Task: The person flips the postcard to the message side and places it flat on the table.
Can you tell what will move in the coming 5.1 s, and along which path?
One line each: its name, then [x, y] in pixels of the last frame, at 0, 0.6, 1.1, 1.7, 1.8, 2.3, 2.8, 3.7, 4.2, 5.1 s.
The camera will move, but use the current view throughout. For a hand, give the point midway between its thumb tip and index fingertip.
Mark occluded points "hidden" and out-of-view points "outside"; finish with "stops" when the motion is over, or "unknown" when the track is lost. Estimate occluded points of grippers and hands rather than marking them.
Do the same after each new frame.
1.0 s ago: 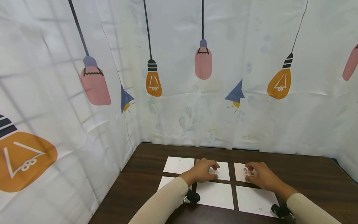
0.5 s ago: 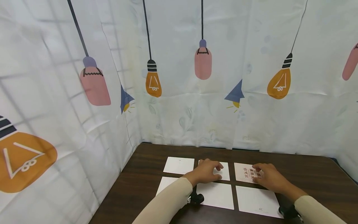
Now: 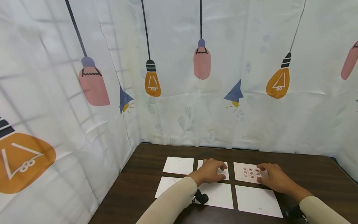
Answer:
left hand: [222, 175] [228, 175] [230, 173] [231, 172] [231, 172] [231, 172] [232, 171] [230, 164] [230, 169] [230, 170]
right hand: [254, 176] [261, 177] [262, 176] [262, 176] [262, 176] [262, 175] [263, 174] [266, 167] [264, 172] [265, 174]

